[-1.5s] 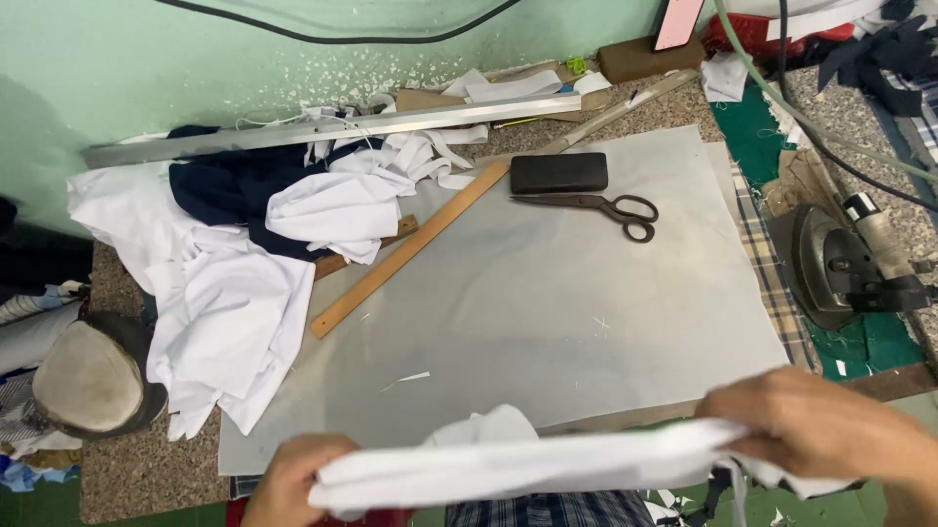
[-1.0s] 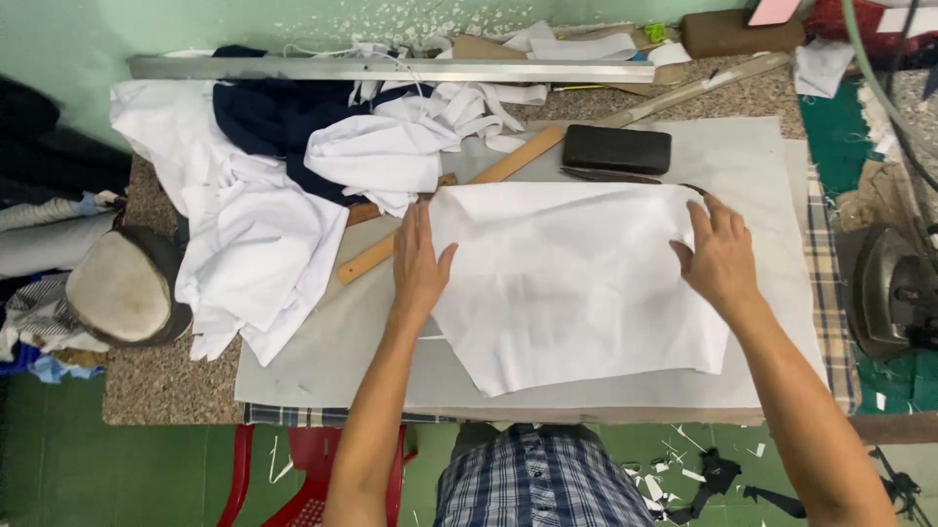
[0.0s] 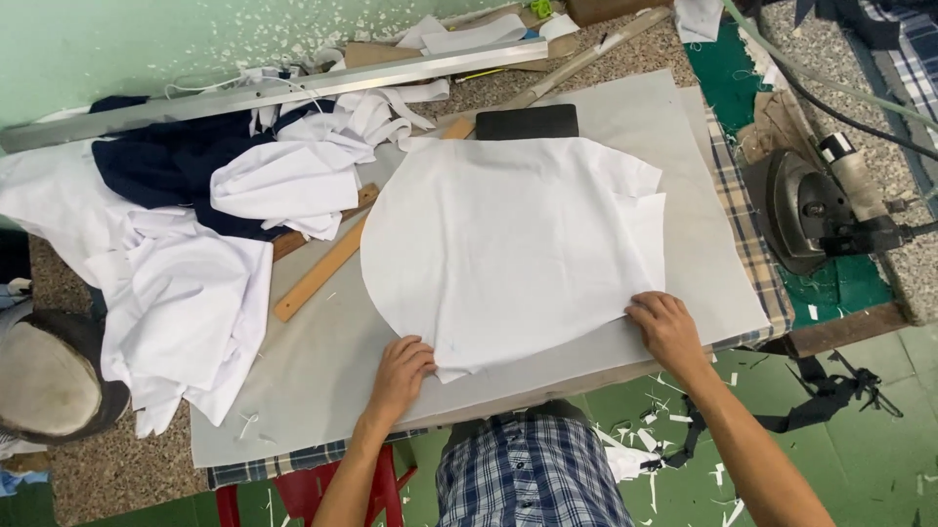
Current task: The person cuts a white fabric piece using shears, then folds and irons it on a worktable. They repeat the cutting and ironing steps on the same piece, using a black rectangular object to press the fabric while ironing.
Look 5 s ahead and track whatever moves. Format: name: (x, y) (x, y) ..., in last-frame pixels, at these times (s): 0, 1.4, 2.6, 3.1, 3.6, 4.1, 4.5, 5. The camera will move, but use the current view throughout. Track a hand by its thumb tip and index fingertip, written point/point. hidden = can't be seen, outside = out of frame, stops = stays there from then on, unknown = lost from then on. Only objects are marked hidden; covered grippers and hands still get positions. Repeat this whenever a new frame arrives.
white fabric sleeve piece: (513, 252) (473, 242) (486, 334) (491, 337) (487, 333) (480, 327) (490, 325) (480, 321)
left hand: (433, 363)/(434, 366) (345, 264)/(346, 265) (429, 340)/(422, 312) (377, 300)/(369, 297) (420, 313)/(407, 299) (439, 325)/(425, 313) (454, 331)/(442, 320) (410, 303)/(395, 296)
right hand: (635, 312)/(629, 312) (614, 223)/(613, 222) (605, 315)/(642, 296) (610, 266)/(620, 257) (605, 275)/(610, 249) (627, 299)/(633, 297) (582, 298)/(585, 280) (574, 276)/(579, 251)

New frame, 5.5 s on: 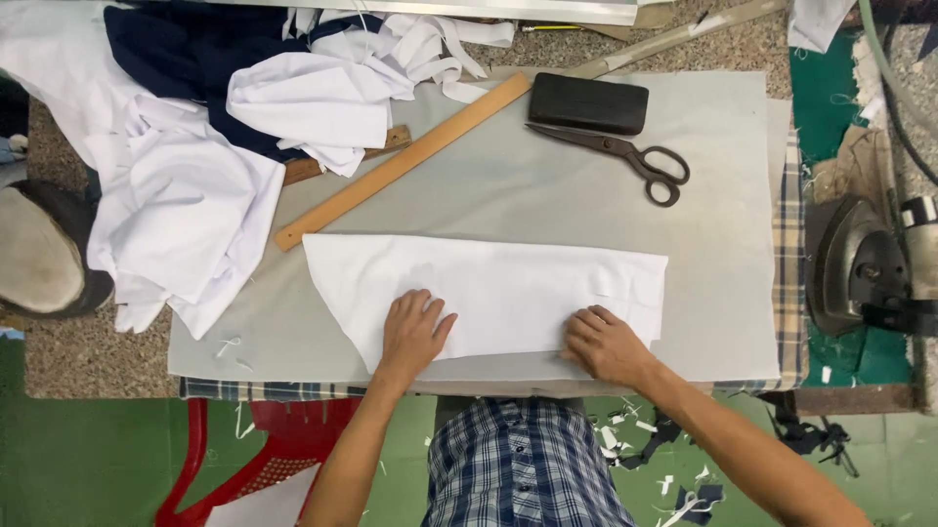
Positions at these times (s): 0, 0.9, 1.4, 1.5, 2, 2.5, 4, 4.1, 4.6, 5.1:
white fabric sleeve piece: (484, 296) (497, 293) (502, 293) (504, 292) (489, 296) (460, 277) stops
steam iron: (868, 269) (868, 269) (868, 269) (868, 269) (868, 269) hidden (868, 269) (888, 271) (718, 288) (717, 286)
long wooden ruler: (403, 161) (403, 161) (403, 161) (403, 161) (403, 161) (403, 139) stops
left hand: (454, 316)/(442, 305) (593, 339)/(583, 327) (611, 340)/(597, 323) (618, 344)/(605, 324) (367, 312)/(355, 303) (320, 213)/(311, 196) (609, 305)/(576, 282) (605, 315)/(581, 308) (587, 285)/(574, 278) (590, 326)/(588, 307)
right hand: (561, 352)/(567, 339) (644, 298)/(646, 294) (634, 283)/(632, 262) (643, 262)/(652, 231) (625, 271)/(632, 241) (515, 312)/(522, 286) (882, 226)/(920, 234) (891, 240)/(927, 231) (707, 273)/(730, 244) (736, 276)/(767, 247)

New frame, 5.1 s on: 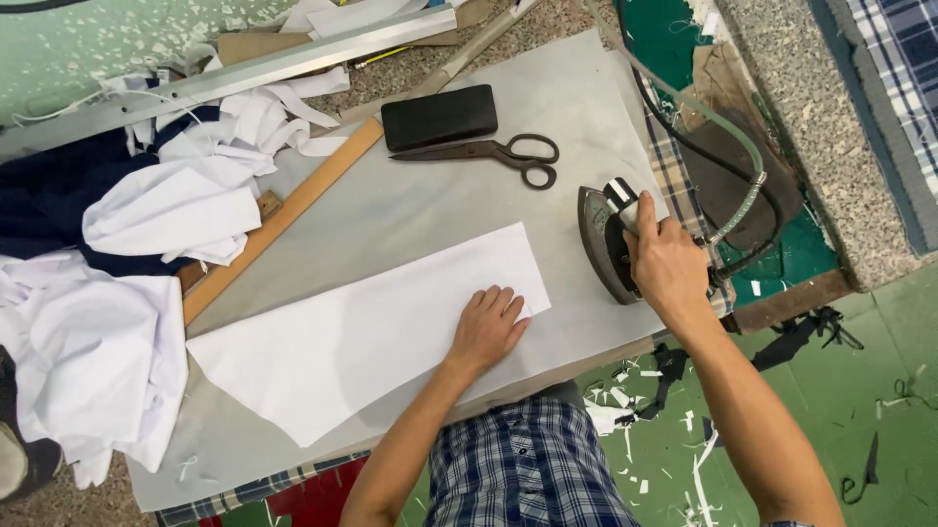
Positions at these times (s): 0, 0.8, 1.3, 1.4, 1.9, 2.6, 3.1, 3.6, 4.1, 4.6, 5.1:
steam iron: (623, 244) (632, 242) (477, 290) (481, 284) (524, 263) (567, 244) (617, 216) (622, 226) (629, 237) (617, 248) (612, 245)
black rectangular block: (440, 117) (440, 117) (440, 117) (440, 117) (430, 90) (389, 67) (430, 319) (543, 286) (532, 276) (404, 197) (402, 191)
left hand: (527, 320)/(521, 302) (469, 324)/(464, 310) (427, 197)/(425, 175) (447, 174)/(448, 148) (467, 146)/(480, 115) (394, 101)/(374, 56) (450, 342)/(417, 318) (562, 310)/(530, 290) (558, 299)/(521, 276) (419, 229)/(405, 205) (411, 385)/(391, 390)
right hand: (631, 233)/(647, 197) (617, 222)/(643, 195) (451, 267)/(484, 264) (459, 266)/(489, 271) (513, 239)/(541, 248) (541, 228)/(568, 231) (593, 206)/(620, 188) (613, 207)/(628, 185) (621, 214)/(644, 199) (607, 250)/(633, 225) (611, 248)/(625, 209)

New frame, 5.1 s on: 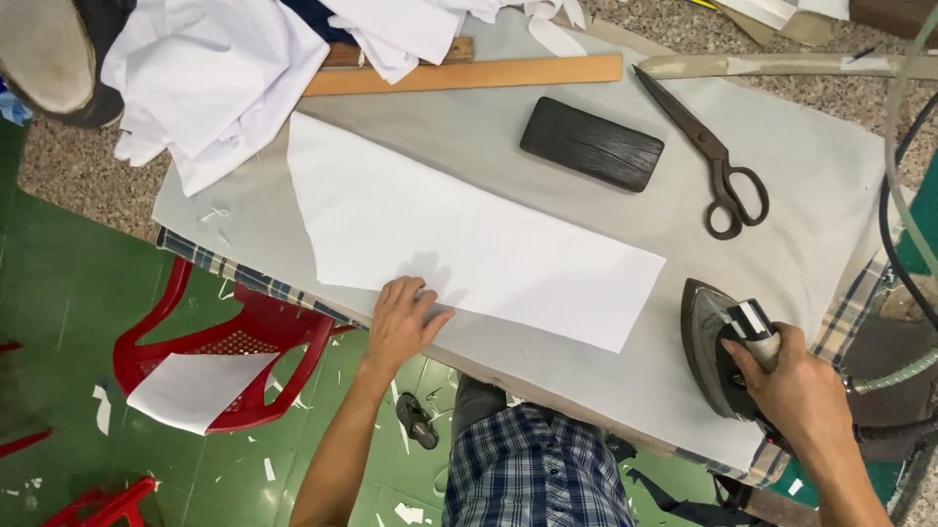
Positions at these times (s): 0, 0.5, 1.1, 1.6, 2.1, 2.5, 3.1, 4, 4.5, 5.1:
steam iron: (733, 353) (609, 299) (520, 268) (513, 268) (453, 203) (366, 149) (317, 123) (543, 234) (563, 241) (559, 244)
black rectangular block: (591, 143) (591, 143) (591, 143) (591, 143) (591, 143) (591, 143) (591, 143) (591, 143) (604, 150) (456, 192)
left hand: (451, 310)/(431, 299) (472, 273)/(452, 236) (327, 269)/(283, 263) (384, 293)/(362, 300) (384, 205)/(354, 180) (359, 201)/(318, 189) (358, 202)/(319, 191) (409, 192)/(395, 145) (567, 177)/(604, 131) (424, 216)/(452, 180)
right hand: (731, 354)/(774, 332) (602, 305)/(623, 263) (507, 281)/(531, 253) (494, 286)/(520, 250) (428, 201)/(457, 176) (342, 148)/(374, 130) (289, 115)/(318, 97) (529, 196)/(553, 217) (545, 204)/(569, 224) (538, 207)/(571, 219)

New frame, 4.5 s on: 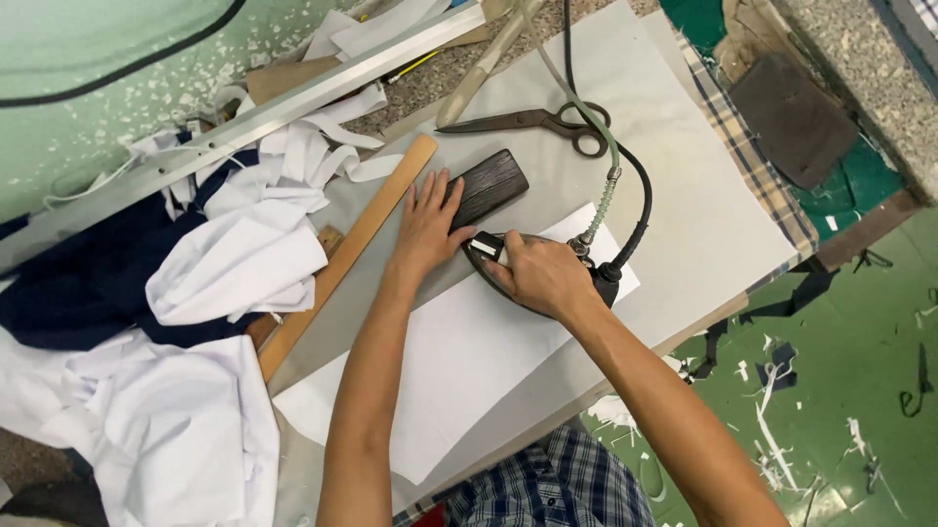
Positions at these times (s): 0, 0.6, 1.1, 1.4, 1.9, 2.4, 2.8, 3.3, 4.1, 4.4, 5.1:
steam iron: (525, 272) (525, 276) (566, 248) (576, 238) (586, 237) (596, 229) (604, 219) (606, 217) (631, 223) (702, 206) (711, 207)
black rectangular block: (476, 190) (427, 320) (478, 279) (477, 277) (477, 277) (491, 264) (500, 185) (486, 167) (528, 255) (568, 223) (514, 254)
left hand: (476, 228)/(462, 179) (426, 357)/(416, 317) (485, 314)/(481, 266) (499, 302)/(492, 262) (500, 303)/(492, 263) (510, 285)/(506, 249) (516, 208)/(512, 166) (504, 186)/(493, 147) (546, 273)/(544, 239) (588, 241)/(587, 207) (531, 273)/(526, 231)
right hand: (488, 267)/(515, 258) (487, 273)/(512, 253) (547, 221)/(573, 230) (558, 209)/(586, 218) (567, 206)/(596, 215) (577, 200)/(605, 209) (585, 190)/(610, 201) (586, 189)/(613, 200) (611, 206)/(637, 199) (680, 184)/(715, 176) (693, 185)/(711, 169)

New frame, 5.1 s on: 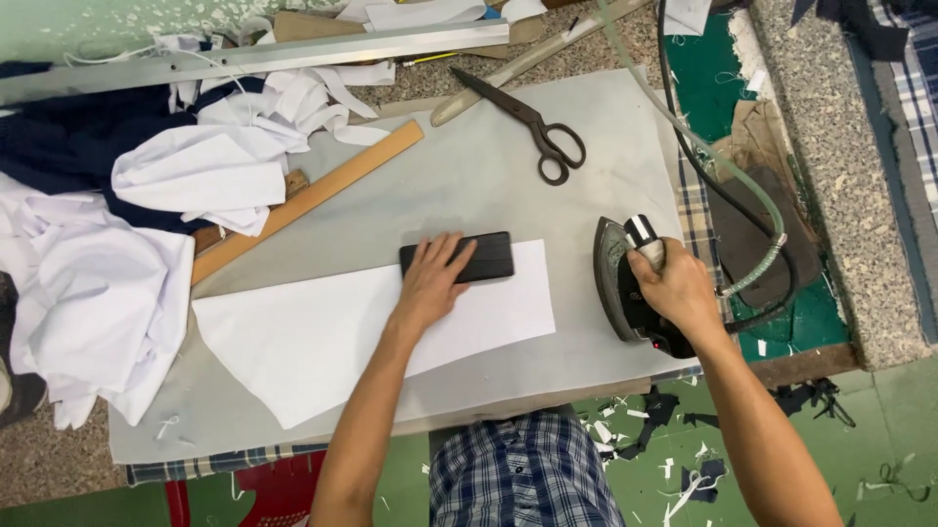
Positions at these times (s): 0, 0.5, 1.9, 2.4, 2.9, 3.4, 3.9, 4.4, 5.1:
steam iron: (642, 284) (595, 284) (203, 335) (229, 413) (246, 438) (256, 431) (265, 426) stops
black rectangular block: (457, 259) (292, 321) (137, 409) (117, 428) (117, 428) (125, 421) (152, 410) (157, 419) (159, 417)
left hand: (466, 283)/(476, 243) (313, 334)/(292, 301) (160, 406)/(136, 388) outside outside (138, 431)/(106, 421) (180, 421)/(144, 405) (170, 430)/(148, 413) (183, 425)/(148, 411)
right hand: (630, 256)/(658, 250) (581, 270)/(610, 248) (166, 325)/(200, 310) (189, 407)/(228, 391) (209, 436)/(247, 416) (214, 434)/(250, 413) (222, 433)/(257, 411) stops

